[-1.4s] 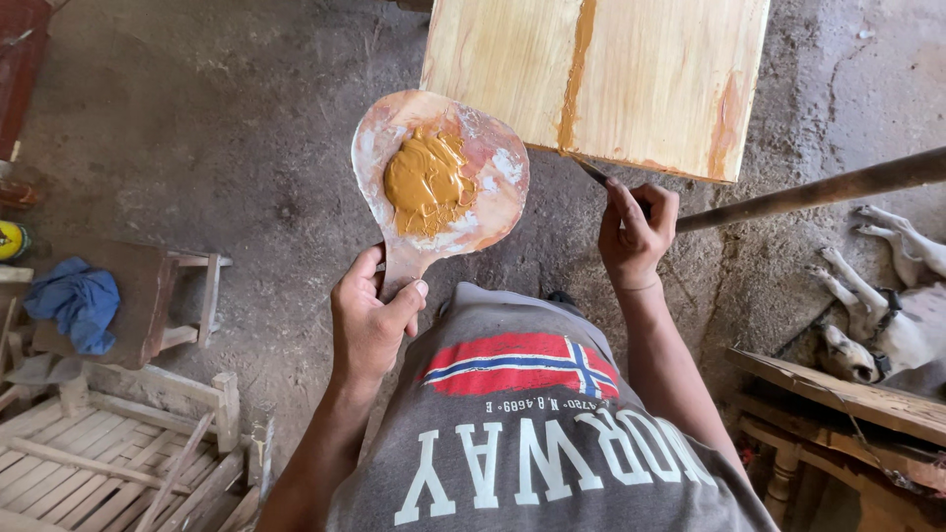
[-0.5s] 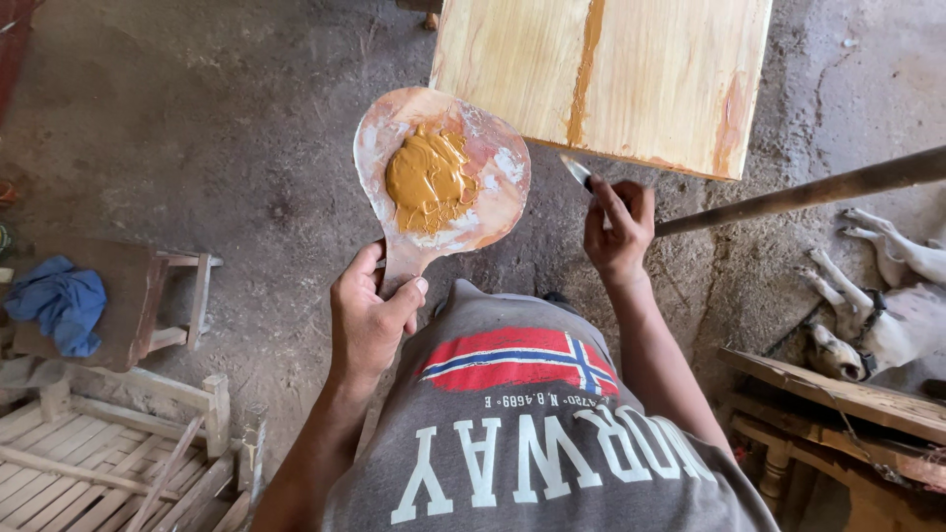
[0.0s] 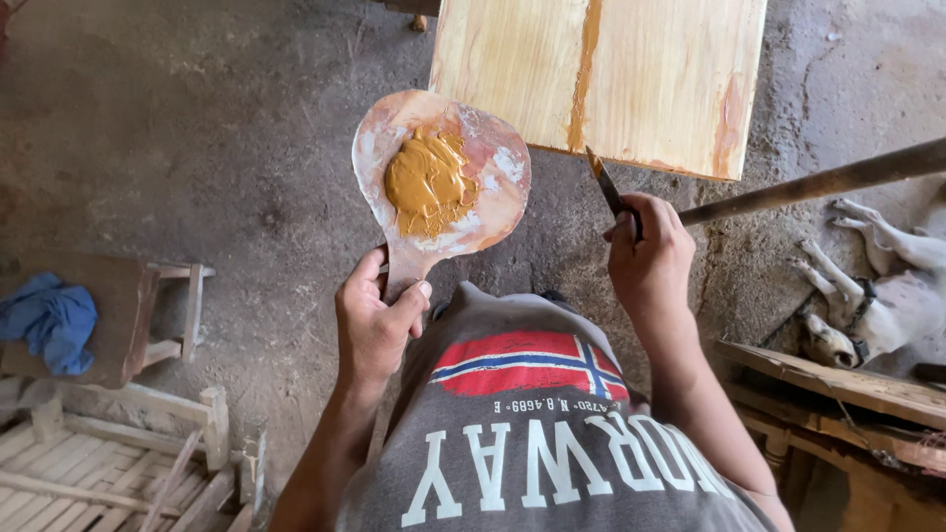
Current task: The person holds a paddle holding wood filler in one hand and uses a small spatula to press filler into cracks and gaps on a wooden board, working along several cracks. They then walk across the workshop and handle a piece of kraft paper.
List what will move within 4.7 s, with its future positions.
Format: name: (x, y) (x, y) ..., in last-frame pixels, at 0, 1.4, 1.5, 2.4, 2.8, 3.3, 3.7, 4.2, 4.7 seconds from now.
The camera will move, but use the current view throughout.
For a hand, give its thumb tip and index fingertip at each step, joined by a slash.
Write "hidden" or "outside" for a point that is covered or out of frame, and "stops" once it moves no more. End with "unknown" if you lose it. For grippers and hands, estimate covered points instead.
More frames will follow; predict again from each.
wooden paddle with filler: (436, 183) (420, 171) (424, 171) (419, 189) (410, 185) (416, 143) (456, 121) (491, 109) (462, 125)
small metal spatula: (613, 195) (592, 187) (594, 181) (615, 153) (632, 109) (628, 107) (607, 116) (573, 149) (627, 151)
left hand: (421, 285)/(417, 256) (396, 268)/(395, 237) (399, 270)/(397, 238) (452, 288)/(430, 262) (445, 284)/(425, 258) (438, 252)/(420, 225) (466, 233)/(449, 205) (480, 226)/(461, 187) (456, 236)/(441, 203)
right hand: (626, 210)/(622, 200) (590, 217)/(593, 183) (597, 217)/(597, 184) (647, 162)/(614, 141) (657, 105)/(639, 105) (657, 104)/(637, 100) (645, 127)/(620, 100) (612, 165)/(580, 144) (645, 185)/(635, 156)

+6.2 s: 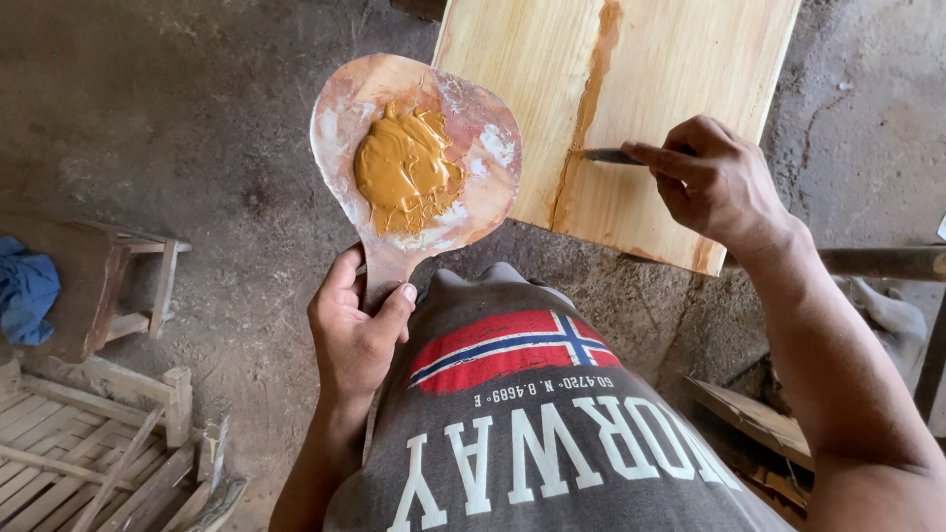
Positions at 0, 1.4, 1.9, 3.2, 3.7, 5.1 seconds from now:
wooden paddle with filler: (412, 166) (390, 179) (390, 182) (400, 178) (423, 171) (425, 167)
small metal spatula: (618, 155) (660, 45) (636, 137) (647, 42) (612, 149) (646, 80)
left hand: (409, 288)/(392, 246) (401, 299)/(380, 263) (401, 303)/(383, 267) (406, 300)/(389, 262) (421, 291)/(410, 259) (420, 285)/(403, 244)
right hand: (659, 159)/(628, 151) (696, 71)/(677, 51) (673, 152)/(653, 146) (679, 30)/(662, 45) (649, 163)/(630, 153) (677, 114)/(657, 84)

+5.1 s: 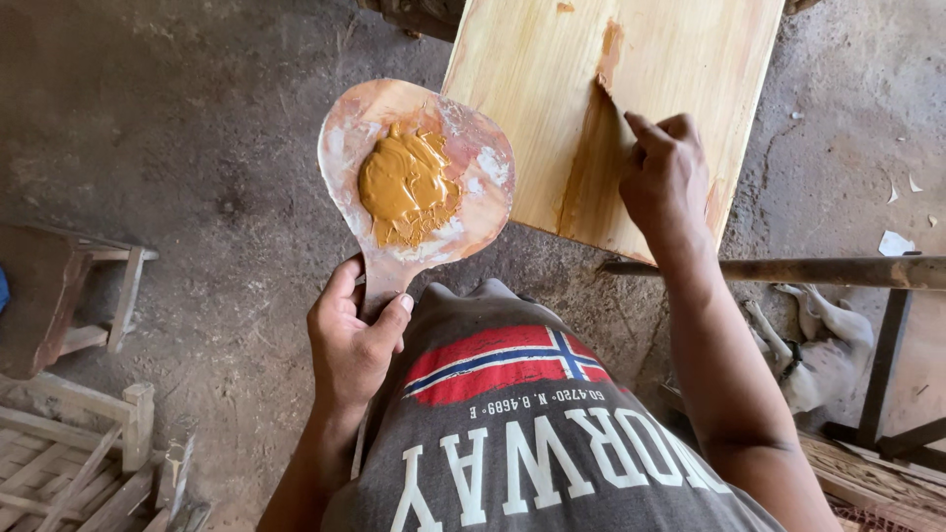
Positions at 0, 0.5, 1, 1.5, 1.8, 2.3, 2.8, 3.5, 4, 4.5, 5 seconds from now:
wooden paddle with filler: (412, 183) (402, 184) (386, 187) (379, 189) (482, 122) outside hidden hidden hidden hidden hidden
small metal spatula: (619, 109) (599, 202) (631, 94) (611, 84) (714, 131) (666, 26) hidden hidden hidden hidden hidden
left hand: (405, 298)/(389, 257) (399, 301)/(384, 264) (392, 304)/(376, 269) (385, 303)/(371, 270) (462, 236)/(453, 208) (634, 47)/outside (324, 401)/(329, 423) outside outside outside outside
right hand: (647, 142)/(629, 113) (631, 216)/(611, 201) (657, 109)/(639, 94) (643, 93)/(620, 78) (722, 160)/(716, 138) (675, 58)/(685, 34) (552, 239)/(562, 234) outside outside outside outside

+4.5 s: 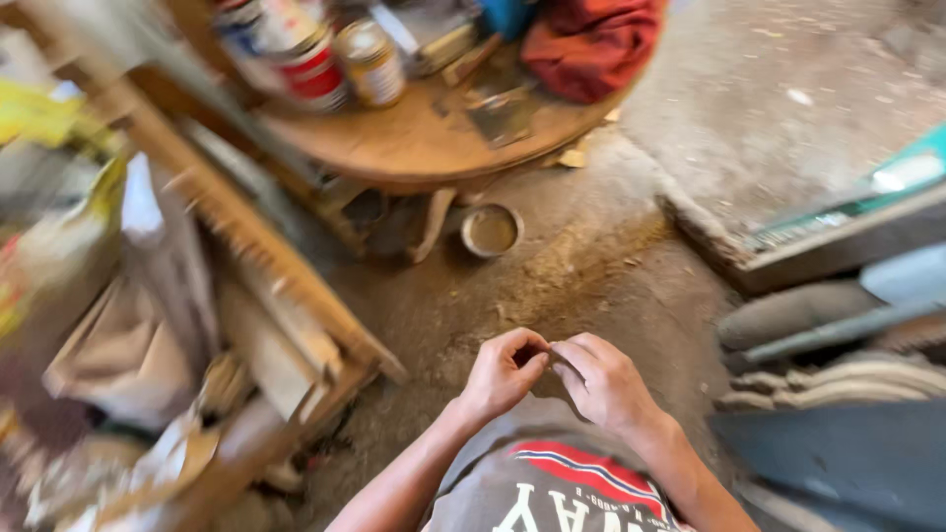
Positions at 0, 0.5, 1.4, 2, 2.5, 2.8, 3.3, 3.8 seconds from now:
crumpled kraft paper sheet: (177, 458) (177, 458) (160, 458) (226, 395) (223, 423) (238, 400) (241, 401) (215, 421)
left hand: (549, 353)/(548, 347) (605, 321)/(611, 305) (240, 422)/(190, 415) (245, 402)/(244, 406) (233, 397)/(232, 399) (230, 391)/(234, 390) (217, 382)/(227, 383) (171, 407)/(178, 400)
right hand: (562, 366)/(558, 346) (611, 319)/(609, 300) (425, 395)/(416, 381) (257, 397)/(229, 351) (230, 400)/(207, 386) (238, 377)/(225, 363) (233, 381)/(219, 381) (208, 413)/(194, 403)

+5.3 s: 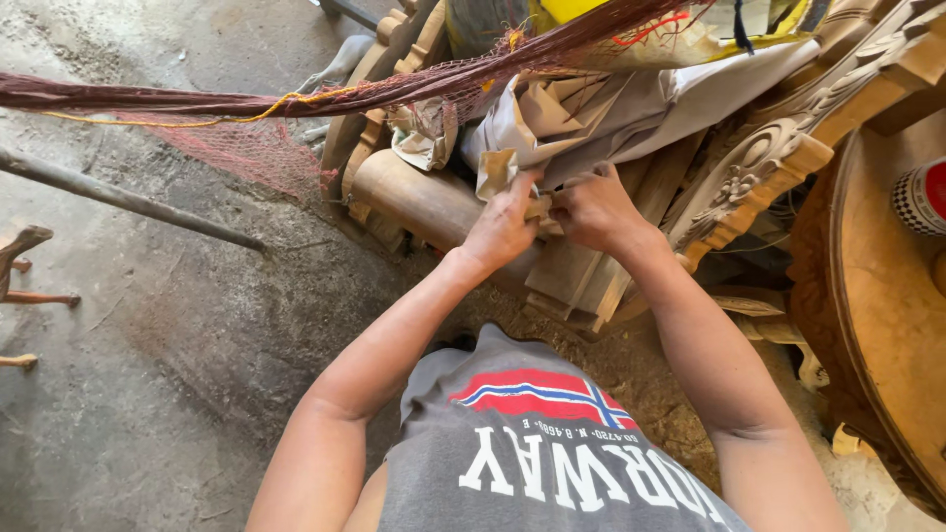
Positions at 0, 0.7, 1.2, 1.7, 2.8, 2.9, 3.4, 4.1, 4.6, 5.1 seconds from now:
crumpled kraft paper sheet: (517, 189) (540, 188) (530, 184) stops
small torn scrap of kraft paper: hidden (610, 202) (388, 269) (62, 420) outside outside outside outside outside outside
left hand: (537, 216)/(540, 182) (549, 171)/(527, 133) (377, 286)/(379, 283) (83, 432)/(80, 427) outside outside outside outside outside outside
right hand: (555, 222)/(553, 219) (612, 184)/(610, 183) (391, 274)/(389, 269) (79, 421)/(77, 413) outside outside outside outside outside outside

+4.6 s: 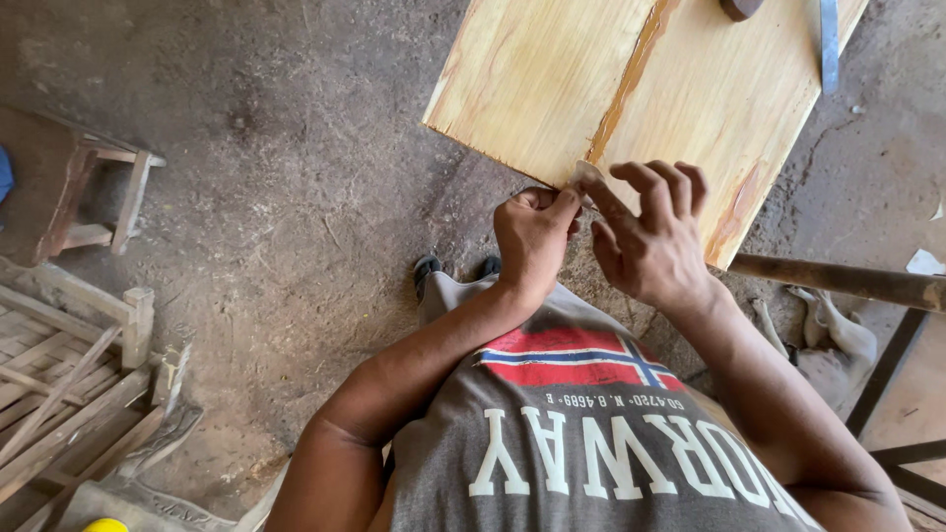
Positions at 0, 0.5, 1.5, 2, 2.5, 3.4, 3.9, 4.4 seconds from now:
small torn scrap of kraft paper: (587, 176) (581, 174) (590, 174) (611, 169) (611, 169) hidden hidden hidden
left hand: (577, 183)/(576, 213) (559, 193)/(571, 197) (568, 195)/(584, 162) (591, 212)/(602, 179) (659, 401)/(682, 398) outside outside outside
right hand: (594, 222)/(585, 172) (575, 213)/(584, 173) (592, 200)/(599, 180) (618, 241)/(640, 217) (643, 398)/(662, 406) outside outside outside

